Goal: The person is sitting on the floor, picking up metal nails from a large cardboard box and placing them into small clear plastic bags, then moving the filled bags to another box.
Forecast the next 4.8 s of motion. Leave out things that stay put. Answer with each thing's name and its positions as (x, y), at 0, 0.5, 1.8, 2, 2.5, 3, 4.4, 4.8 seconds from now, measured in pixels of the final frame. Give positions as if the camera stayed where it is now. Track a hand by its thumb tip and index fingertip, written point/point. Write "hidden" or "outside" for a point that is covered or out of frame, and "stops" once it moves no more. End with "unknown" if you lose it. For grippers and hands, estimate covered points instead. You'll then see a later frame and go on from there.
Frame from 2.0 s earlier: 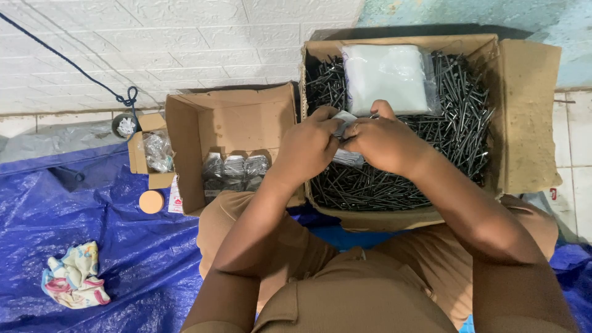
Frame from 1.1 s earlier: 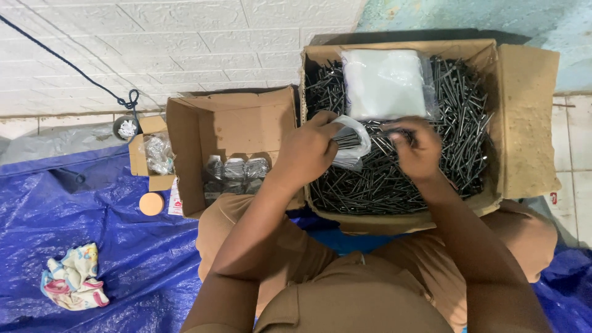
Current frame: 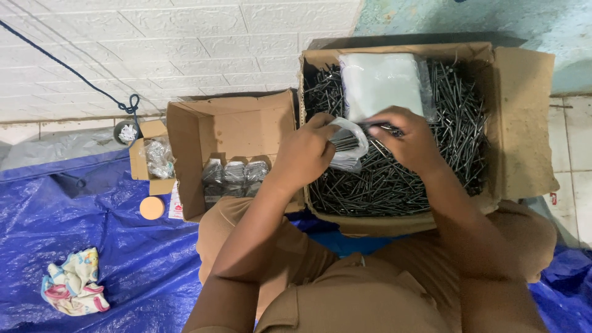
small bunch of metal nails: hidden hidden hidden hidden hidden (392, 137) (344, 141) hidden
right hand: (371, 131)/(367, 121) (367, 147)/(367, 145) (372, 146)/(350, 146) (393, 131)/(382, 125) (371, 145)/(375, 127) (377, 136)/(385, 132) (349, 153)/(355, 155) (376, 149)/(372, 138)

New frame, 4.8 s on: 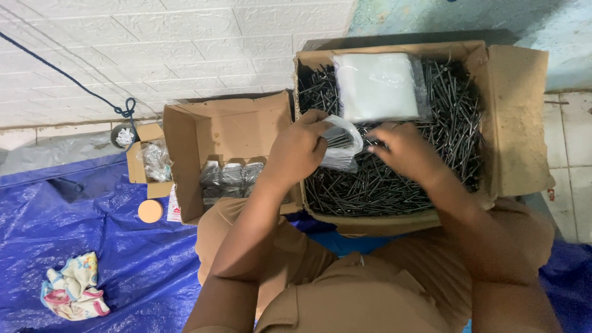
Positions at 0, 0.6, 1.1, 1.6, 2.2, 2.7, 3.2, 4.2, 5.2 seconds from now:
small bunch of metal nails: hidden (390, 121) (336, 138) hidden hidden hidden hidden hidden hidden
small bunch of metal nails: hidden hidden hidden hidden (402, 132) (341, 138) (337, 138) hidden hidden
right hand: (373, 147)/(368, 137) (388, 125)/(393, 113) (350, 145)/(342, 147) (386, 138)/(370, 134) (398, 133)/(396, 130) (342, 142)/(343, 140) (350, 145)/(343, 147) (377, 150)/(382, 139) (378, 154)/(379, 144)

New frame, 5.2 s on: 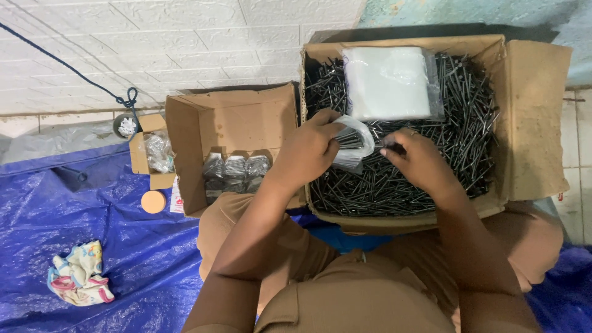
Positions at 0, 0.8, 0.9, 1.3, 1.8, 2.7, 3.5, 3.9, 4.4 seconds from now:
small clear plastic bag of nails: (351, 144) (345, 147) (345, 148) (347, 146) (356, 150) (371, 163) (364, 162) (366, 167) (361, 166)
small bunch of metal nails: (388, 147) (345, 139) (343, 140) hidden hidden hidden hidden hidden hidden
left hand: (334, 136)/(344, 125) (334, 133)/(343, 127) (333, 132)/(341, 127) (334, 131)/(342, 125) (339, 149)/(349, 140) (351, 169)/(364, 161) (358, 172)/(351, 156) (350, 171)/(339, 163) (357, 188)/(342, 154)
right hand: (385, 153)/(387, 142) (355, 142)/(352, 143) (358, 143)/(352, 145) (360, 152)/(356, 139) (373, 161)/(370, 153) (387, 157)/(382, 151) (388, 166)/(387, 159) (402, 166)/(395, 163) (384, 167)/(377, 169)

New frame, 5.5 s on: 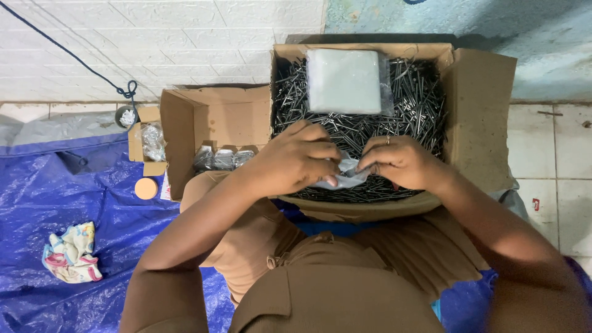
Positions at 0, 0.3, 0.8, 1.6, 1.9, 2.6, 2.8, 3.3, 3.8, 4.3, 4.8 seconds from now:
small clear plastic bag of nails: (344, 173) (337, 164) (346, 161) (346, 158) (347, 158) (345, 160) (345, 157) (350, 161) (347, 159) (346, 161) (342, 166)
left hand: (338, 181)/(334, 174) (331, 169)/(324, 157) (331, 169)/(324, 163) (335, 167)/(318, 157) (326, 167)/(310, 156) (324, 146)/(331, 129) (329, 146)/(340, 132) (325, 154)/(341, 157) (331, 144)/(329, 140) (331, 154)/(329, 132) (330, 153)/(328, 138)
right hand: (366, 167)/(364, 170) (369, 163)/(362, 171) (377, 164)/(370, 163) (383, 156)/(383, 152) (387, 155)/(387, 149) (386, 151)/(390, 141) (389, 146)/(392, 140) (388, 148)/(401, 146) (388, 143)/(382, 139) (363, 164)/(369, 145) (368, 157)/(371, 152)

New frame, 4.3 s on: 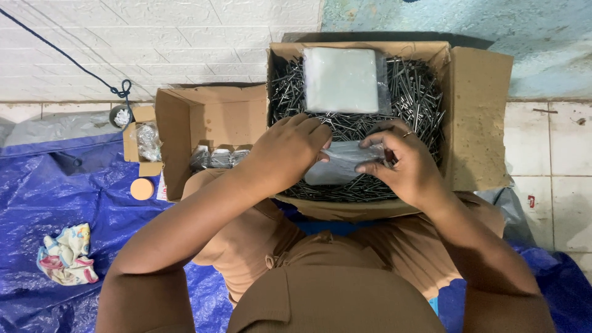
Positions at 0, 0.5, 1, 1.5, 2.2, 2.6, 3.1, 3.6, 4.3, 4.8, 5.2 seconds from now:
left hand: (326, 156)/(323, 135) (324, 155)/(322, 141) (327, 160)/(329, 143) (328, 171)/(332, 161) (332, 166)/(327, 155) (327, 158)/(336, 144) (331, 169)/(330, 153) (331, 190)/(333, 156) (323, 165)/(333, 155) (323, 167)/(331, 163) (323, 165)/(326, 166)
right hand: (358, 167)/(363, 148) (363, 159)/(365, 155) (369, 156)/(368, 144) (370, 154)/(362, 154) (356, 166)/(357, 162) (359, 158)/(350, 147) (348, 170)/(347, 160) (355, 178)/(345, 159) (346, 174)/(347, 171) (348, 172)/(346, 175) (352, 171)/(345, 175)

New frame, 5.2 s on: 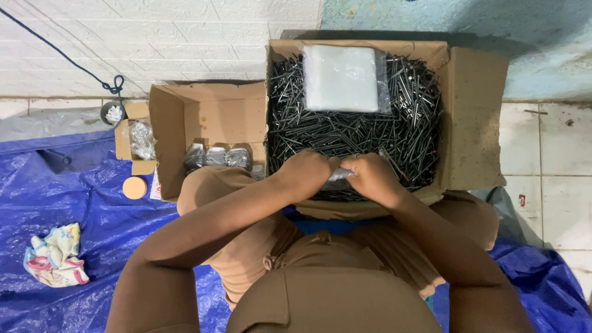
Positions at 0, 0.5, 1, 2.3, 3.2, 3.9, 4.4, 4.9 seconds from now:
left hand: (321, 166)/(324, 167) (333, 181)/(326, 169) (331, 177)/(326, 169) (321, 175)/(321, 164) (319, 175)/(321, 164) (325, 171)/(320, 166) stops
right hand: (348, 172)/(342, 176) (350, 184)/(341, 166) (352, 184)/(349, 171) (349, 176)/(350, 170) (345, 177)/(344, 168) (360, 170)/(346, 171) (354, 166)/(337, 174) (351, 175)/(337, 173)

